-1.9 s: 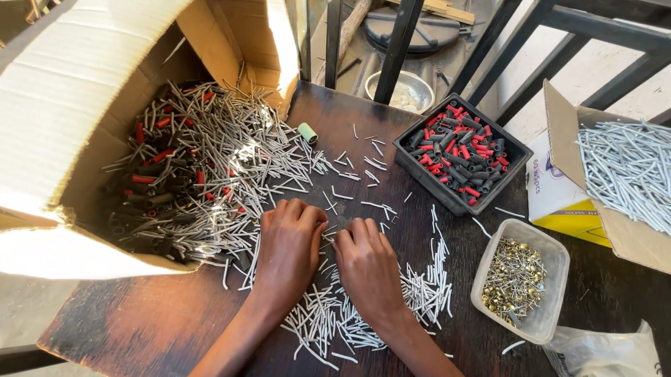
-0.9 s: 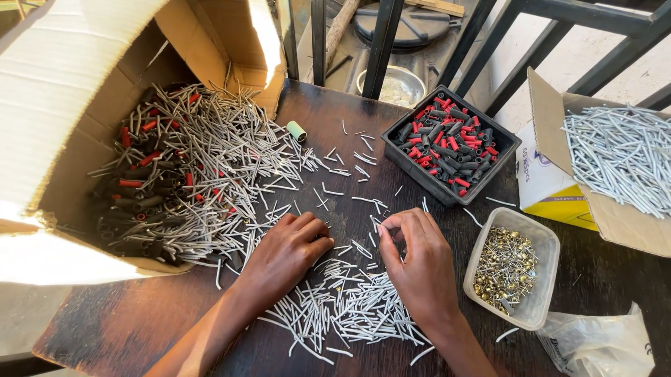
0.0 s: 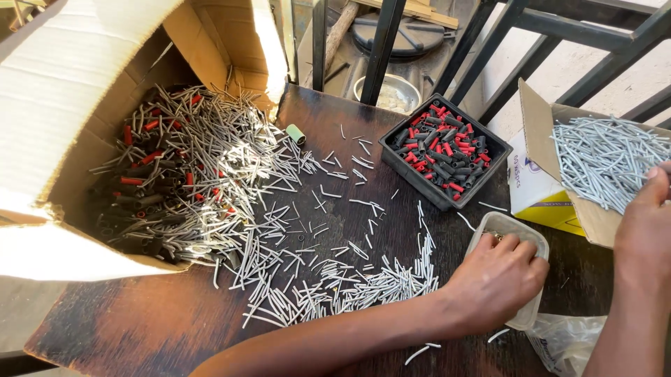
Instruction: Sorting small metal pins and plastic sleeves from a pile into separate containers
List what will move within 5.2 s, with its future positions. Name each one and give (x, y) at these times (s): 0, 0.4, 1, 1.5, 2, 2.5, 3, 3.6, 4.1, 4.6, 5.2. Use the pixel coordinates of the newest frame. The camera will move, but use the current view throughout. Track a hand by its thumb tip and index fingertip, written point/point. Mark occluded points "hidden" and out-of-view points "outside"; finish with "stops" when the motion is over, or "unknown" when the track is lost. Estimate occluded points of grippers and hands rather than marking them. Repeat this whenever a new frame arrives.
left hand: (523, 276)/(528, 269) (356, 235)/(352, 227) (317, 251)/(313, 255) (320, 247)/(316, 246) (287, 253)/(288, 248) (288, 252)/(288, 246) (412, 274)/(410, 266) (434, 270)/(441, 249) (315, 254)/(299, 250) (304, 253)/(297, 250) (410, 269)/(410, 255)

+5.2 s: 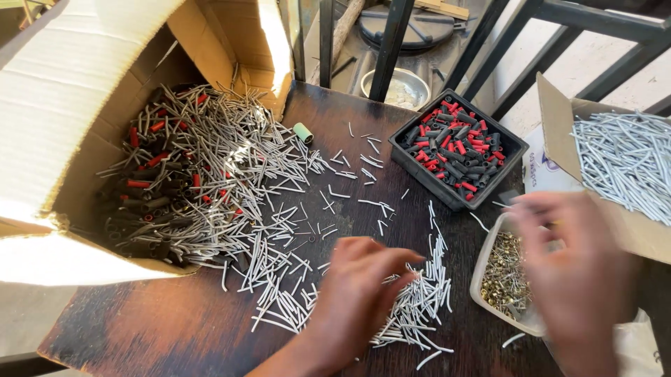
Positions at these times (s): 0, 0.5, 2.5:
left hand: (419, 276)/(420, 261) (504, 294)/(527, 271) (515, 305)/(527, 288)
right hand: (523, 209)/(528, 205) (631, 194)/(626, 187) unknown

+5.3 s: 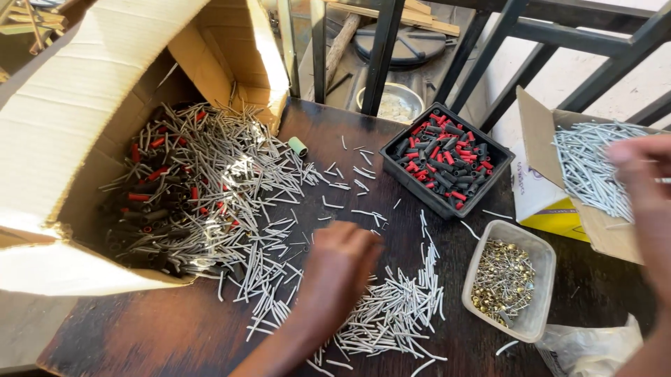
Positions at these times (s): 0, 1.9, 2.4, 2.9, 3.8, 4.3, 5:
left hand: (381, 249)/(379, 244) (301, 241)/(298, 241) (530, 231)/(538, 228) (387, 229)/(391, 228) (300, 240)/(299, 237) (537, 310)/(544, 301) (316, 223)/(314, 219)
right hand: (617, 145)/(614, 147) (513, 152)/(522, 141) unknown

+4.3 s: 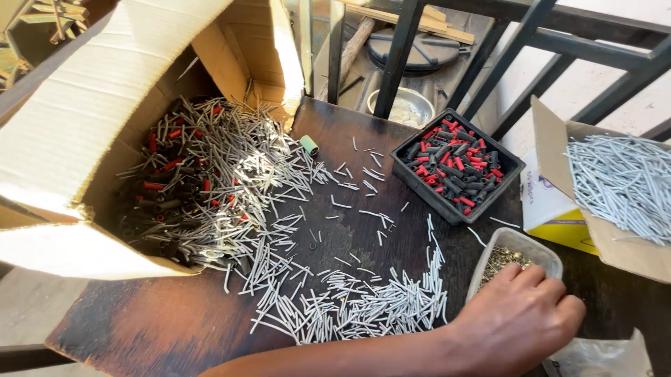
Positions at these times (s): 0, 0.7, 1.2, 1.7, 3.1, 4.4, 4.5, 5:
heap of short white sleeves: (367, 309) (367, 309) (367, 309) (367, 309) (367, 309) (310, 322) (300, 322) (327, 309)
left hand: (544, 320)/(552, 312) (326, 222)/(324, 218) (320, 236)/(311, 238) (314, 235)/(303, 234) (459, 282)/(462, 264) (285, 307)/(284, 287) (289, 315)/(288, 301) (280, 249)/(277, 250)

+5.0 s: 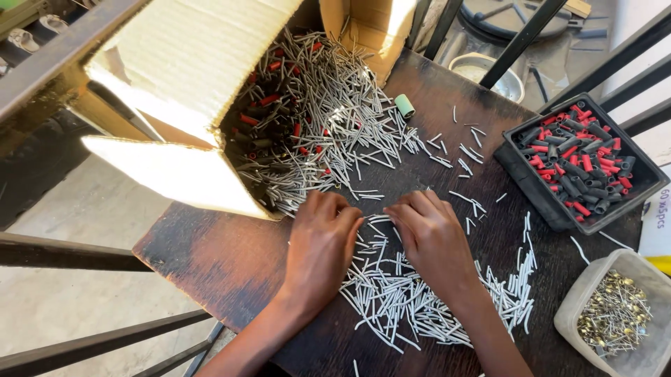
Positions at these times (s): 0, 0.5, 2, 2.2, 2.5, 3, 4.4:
left hand: (363, 218)/(358, 218) (369, 217)/(364, 219) (660, 309)/outside (566, 294)/(581, 286) (403, 207)/(407, 189) (381, 218)/(384, 213) (562, 289)/(566, 272)

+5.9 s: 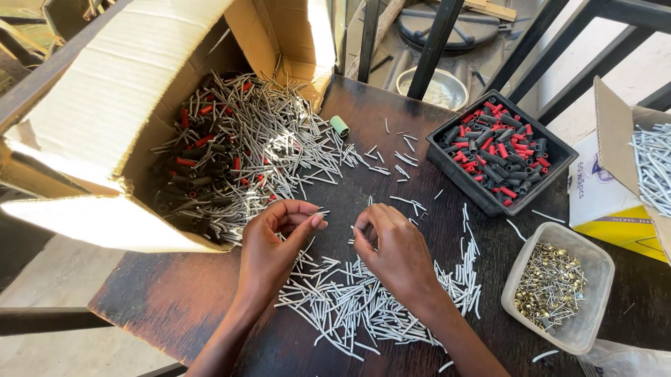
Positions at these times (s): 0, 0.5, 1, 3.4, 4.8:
left hand: (322, 219)/(318, 211) (501, 294)/(495, 263) (504, 289)/(514, 262) (371, 165)/(371, 152) (289, 236)/(290, 230)
right hand: (359, 230)/(362, 231) outside unknown

